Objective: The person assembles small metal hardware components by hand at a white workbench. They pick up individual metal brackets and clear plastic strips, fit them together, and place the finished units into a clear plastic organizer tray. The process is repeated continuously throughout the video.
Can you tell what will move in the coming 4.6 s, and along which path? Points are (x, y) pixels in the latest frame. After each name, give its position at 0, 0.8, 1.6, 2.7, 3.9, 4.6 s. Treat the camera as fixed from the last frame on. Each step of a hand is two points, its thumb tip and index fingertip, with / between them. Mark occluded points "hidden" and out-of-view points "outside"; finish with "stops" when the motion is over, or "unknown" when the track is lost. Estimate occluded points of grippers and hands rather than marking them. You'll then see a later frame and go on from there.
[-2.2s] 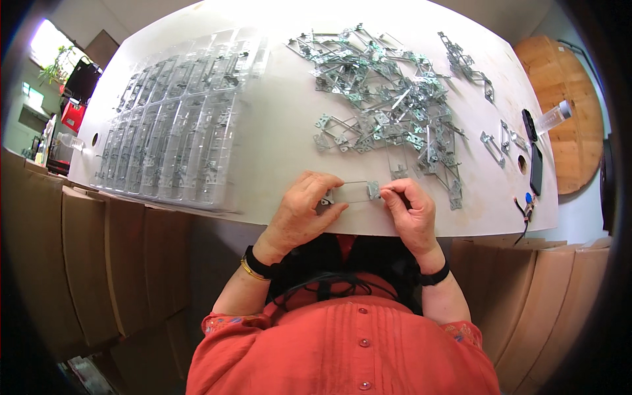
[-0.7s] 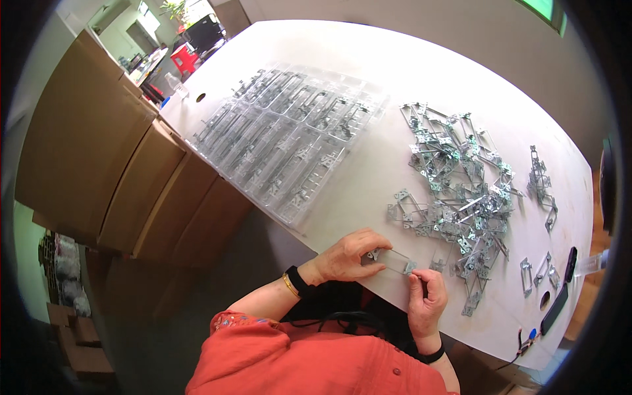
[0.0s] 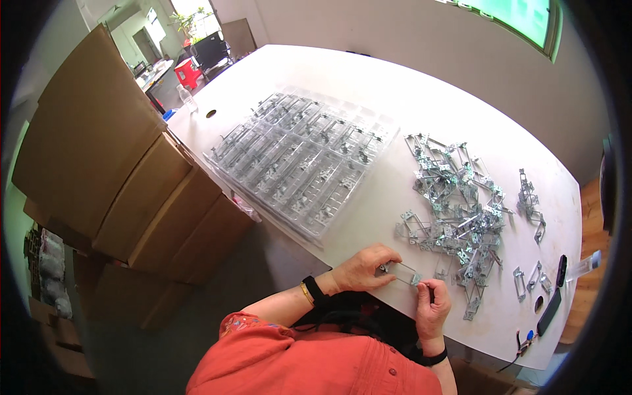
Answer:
left hand: (392, 278)/(399, 261) (401, 280)/(407, 264) (399, 279)/(405, 258) (258, 179)/(270, 168) (263, 178)/(276, 168) (260, 174)/(270, 163)

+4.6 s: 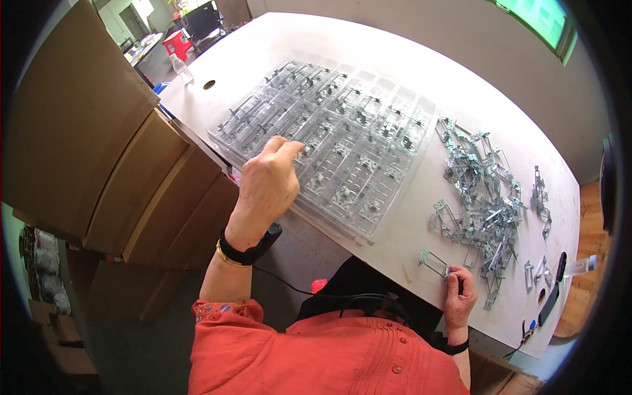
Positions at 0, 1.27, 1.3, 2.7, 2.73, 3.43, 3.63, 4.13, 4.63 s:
left hand: (286, 158)/(299, 145) (422, 275)/(425, 269) (423, 274)/(425, 268) (424, 275)/(428, 256) stops

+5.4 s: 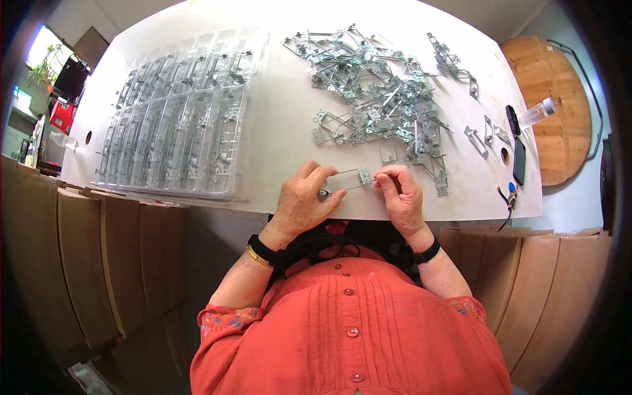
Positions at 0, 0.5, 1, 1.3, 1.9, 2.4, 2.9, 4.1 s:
metal bracket with two rods and end plates: (346, 182) (341, 181) (342, 183) (342, 188) (342, 187) (350, 180) (332, 177) (336, 193)
left hand: (340, 192)/(335, 172) (333, 189)/(328, 163) (332, 175)/(314, 167) (336, 174)/(330, 161) (342, 173)/(339, 164) (352, 191)/(350, 167) (340, 190)/(334, 164) (335, 202)/(340, 178)
right hand: (378, 177)/(380, 174) (372, 182)/(373, 179) (362, 190)/(364, 189) (359, 192)/(358, 188) (356, 191)/(358, 186) (357, 190)/(359, 184) (370, 180)/(370, 178) (371, 182)/(369, 176)

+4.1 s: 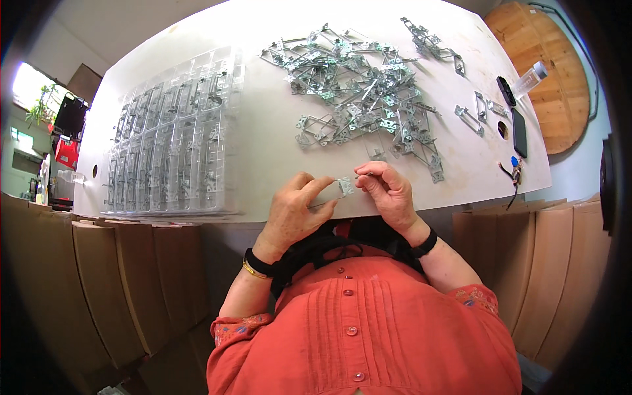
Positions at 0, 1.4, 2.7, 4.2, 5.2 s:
right hand: (363, 178)/(360, 172) (356, 180)/(358, 178) (353, 187)/(354, 182) (350, 190)/(355, 185) (354, 185)/(356, 181)

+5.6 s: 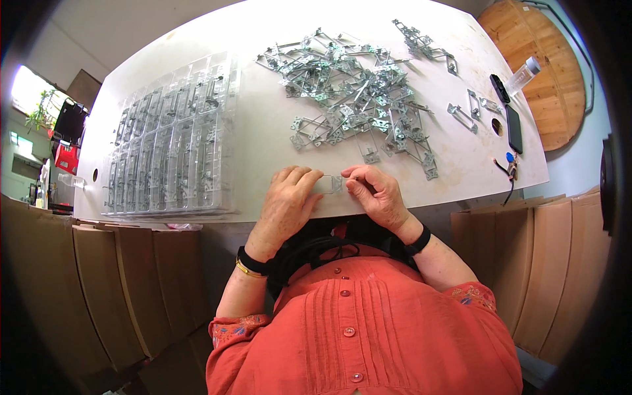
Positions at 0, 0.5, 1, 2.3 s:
metal bracket with two rods and end plates: (321, 185) (321, 184) (318, 185) (293, 180)
left hand: (317, 195)/(320, 173) (314, 194)/(322, 172) (305, 188)/(298, 169) (282, 200)/(284, 194)
right hand: (348, 185)/(351, 180) (347, 189)/(350, 185) (345, 191)/(347, 188) (345, 195)/(346, 194)

